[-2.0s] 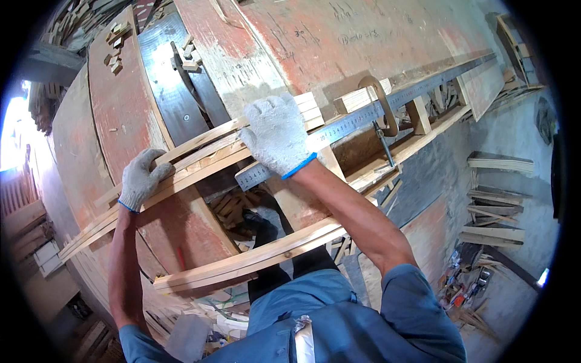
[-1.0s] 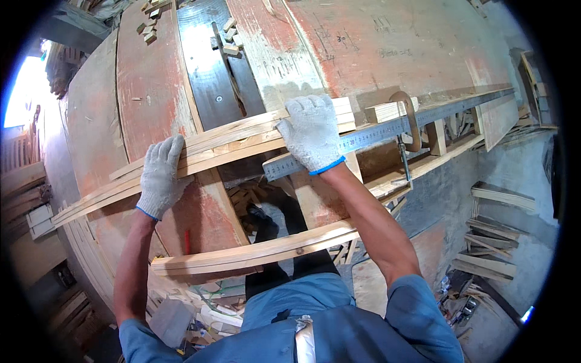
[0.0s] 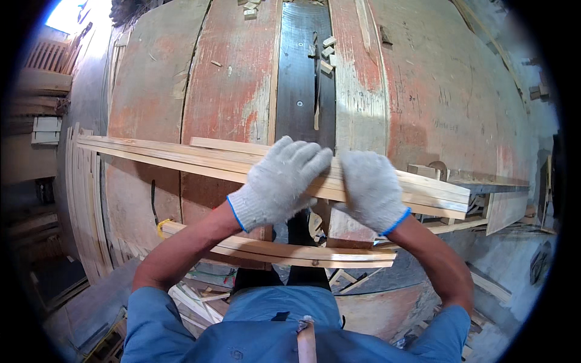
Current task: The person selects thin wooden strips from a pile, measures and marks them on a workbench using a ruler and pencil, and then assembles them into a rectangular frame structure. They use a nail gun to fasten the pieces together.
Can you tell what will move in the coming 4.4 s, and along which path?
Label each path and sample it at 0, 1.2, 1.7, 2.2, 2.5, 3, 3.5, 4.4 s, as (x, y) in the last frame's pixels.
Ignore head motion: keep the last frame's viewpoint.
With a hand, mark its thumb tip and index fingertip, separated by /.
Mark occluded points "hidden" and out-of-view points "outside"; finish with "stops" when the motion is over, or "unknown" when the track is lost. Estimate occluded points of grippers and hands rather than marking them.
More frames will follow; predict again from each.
bundle of long wooden strips: (281, 174) (294, 118) (295, 112) (294, 106) (293, 106) (293, 100) (291, 94) (203, 93)
single wooden template strip: (313, 157) (399, 112) (400, 111) (399, 106) (396, 106) (397, 103) (398, 98) (406, 118)
left hand: (312, 198)/(329, 154) (255, 122)/(264, 97) (252, 122)/(263, 91) (259, 111)/(264, 89) (256, 111)/(264, 86) (256, 107)/(265, 80) (260, 101)/(267, 74) (258, 103)/(263, 82)
right hand: (334, 195)/(345, 167) (426, 140)/(424, 111) (426, 141)/(424, 110) (426, 139)/(424, 108) (426, 138)/(423, 107) (427, 136)/(424, 103) (427, 133)/(425, 100) (446, 180)/(456, 142)

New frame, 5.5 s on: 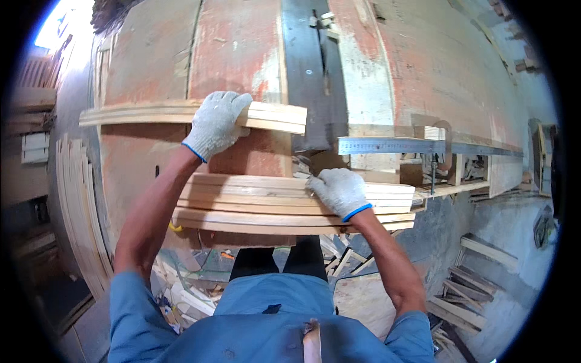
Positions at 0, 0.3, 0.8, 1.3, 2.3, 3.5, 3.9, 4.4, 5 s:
bundle of long wooden strips: (192, 113) (240, 111) (249, 119) (232, 116) (271, 115) (264, 115) (257, 117) (317, 138) (400, 100)
single wooden template strip: (295, 182) (305, 181) (313, 187) (288, 156) (275, 99) (266, 98) (262, 100) (329, 120) (419, 96)
left hand: (243, 131)/(249, 98) (312, 125)/(310, 100) (333, 118)/(334, 109) (294, 175)/(296, 156) (243, 104)/(243, 93) (243, 132)/(252, 89) (245, 136)/(252, 92) (345, 159)/(342, 104) (315, 136)/(309, 92)
right hand: (309, 185)/(325, 188) (312, 187)/(332, 185) (333, 188)/(349, 191) (324, 156)/(334, 161) (293, 110)/(306, 102) (300, 109)/(309, 104) (285, 120)/(301, 100) (341, 146)/(348, 119) (452, 123)/(449, 95)

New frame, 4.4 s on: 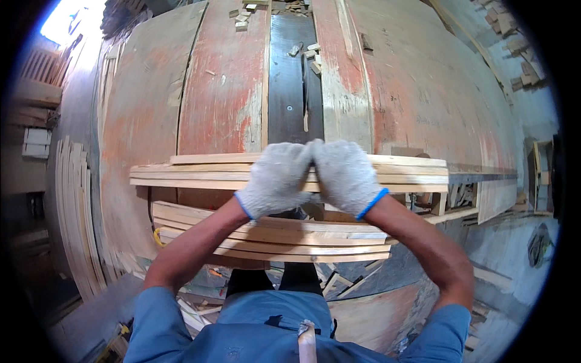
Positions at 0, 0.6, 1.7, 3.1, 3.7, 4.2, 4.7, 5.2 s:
bundle of long wooden strips: (290, 176) (378, 139) (353, 119) (351, 112) (349, 108) (350, 105) (350, 101) (366, 95)
single wooden template strip: (304, 159) (404, 130) (379, 115) (379, 106) (377, 101) (378, 99) (378, 95) (381, 87)
left hand: (316, 196)/(316, 145) (291, 172)/(286, 132) (267, 129)/(268, 100) (267, 113)/(268, 91) (265, 112)/(267, 86) (266, 108)/(268, 85) (268, 104)/(269, 81) (268, 98)/(263, 80)
right hand: (315, 183)/(322, 158) (437, 157)/(434, 128) (409, 141)/(409, 114) (409, 133)/(408, 108) (410, 132)/(407, 103) (409, 128)/(407, 103) (409, 126)/(407, 101) (413, 119)/(413, 99)

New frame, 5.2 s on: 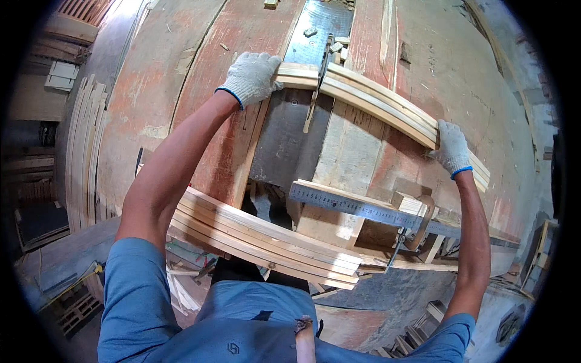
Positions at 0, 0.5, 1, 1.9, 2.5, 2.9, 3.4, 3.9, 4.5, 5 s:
bundle of long wooden strips: (386, 109) (405, 156) (246, 205) (246, 201) (238, 232) (245, 235) (245, 225) (268, 204) (276, 214) (276, 214)
single wooden template strip: (409, 104) (416, 138) (254, 181) (252, 181) (246, 212) (252, 215) (255, 203) (281, 185) stops
bundle of wooden strips with a knot: (249, 252) (249, 252) (249, 252) (249, 252) (249, 252) (249, 252) (249, 252) (242, 243) (255, 256) (248, 282)
bunch of short wooden offcuts: (286, 75) (232, 80) (113, 221) hidden hidden hidden hidden hidden hidden hidden
left hand: (275, 84)/(275, 64) (228, 97)/(219, 75) (117, 228)/(116, 220) (174, 243)/(175, 237) (206, 255)/(213, 239) (208, 236)/(227, 216) (214, 226)/(239, 202) (223, 200)/(247, 176) (220, 239)/(235, 225) (212, 264)/(238, 246)
right hand: (433, 151)/(440, 128) (434, 226)/(458, 196) (294, 262)/(294, 223) (269, 248)/(274, 223) (253, 254)/(263, 220) (248, 256)/(261, 227) (245, 267)/(250, 262) (262, 254)/(262, 239) (274, 251)/(273, 229) (257, 290)/(262, 265)

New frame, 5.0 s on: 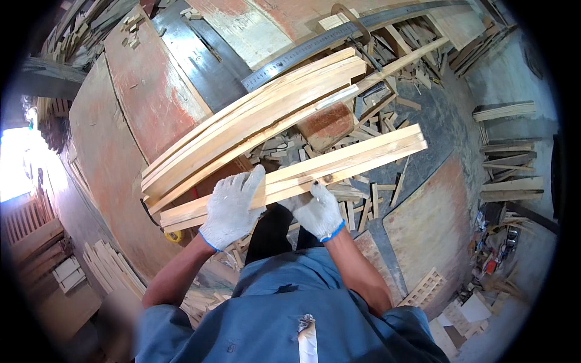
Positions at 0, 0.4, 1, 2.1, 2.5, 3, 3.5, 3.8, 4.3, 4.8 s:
bundle of wooden strips with a knot: (295, 180) (368, 196) (455, 221) (370, 239) (353, 256) (344, 276) (344, 282) (334, 285) (320, 290) (329, 288)
left hand: (263, 212)/(259, 167) (351, 227)/(359, 175) (251, 135)/(234, 97) (211, 149)/(207, 117) (312, 180)/(311, 159) (304, 145)/(299, 127) (319, 148)/(311, 130) (302, 187)/(297, 178) (296, 238)/(286, 227) (369, 251)/(367, 244)
right hand: (314, 185)/(298, 168) (356, 209)/(354, 190) (458, 221)/(456, 214) (356, 261)/(362, 259) (342, 270)/(345, 272) (332, 288)/(330, 292) (327, 294)/(325, 295) (318, 295)/(318, 295) (314, 289)/(302, 299) (330, 287)/(315, 293)

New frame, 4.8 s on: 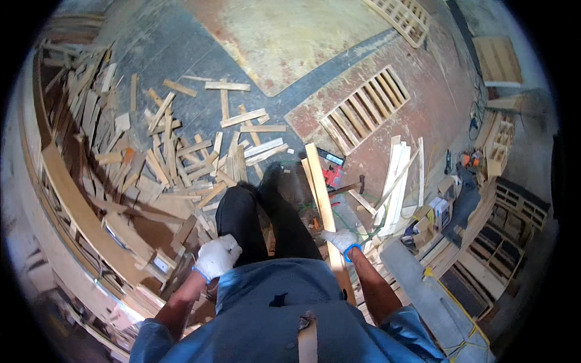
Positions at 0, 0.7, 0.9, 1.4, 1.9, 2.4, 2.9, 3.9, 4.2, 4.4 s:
bundle of wooden strips with a knot: (329, 222) (325, 188) (322, 175) (304, 157) (293, 132) (288, 118) stops
ladder-like slatted wooden frame: (365, 109) (365, 109) (365, 109) (365, 109) (365, 109) (367, 108) (364, 100) (357, 93) (353, 95) (356, 100)
left hand: (240, 249)/(232, 250) (297, 242)/(298, 233) (300, 225)/(302, 218) (295, 159)/(303, 149) (285, 125)/(297, 119) (302, 111)/(306, 105) (319, 104)/(315, 103) (323, 85)/(325, 78) (333, 99)/(342, 95) (336, 97)/(337, 95)
right hand: (319, 234)/(332, 237) (318, 191)/(326, 203) (317, 175)/(325, 187) (303, 162)/(313, 164) (307, 134)/(316, 136) (354, 142)/(350, 150) (346, 136)/(344, 139) (327, 119)/(329, 123) (335, 139)/(344, 139) (340, 148)/(340, 156)

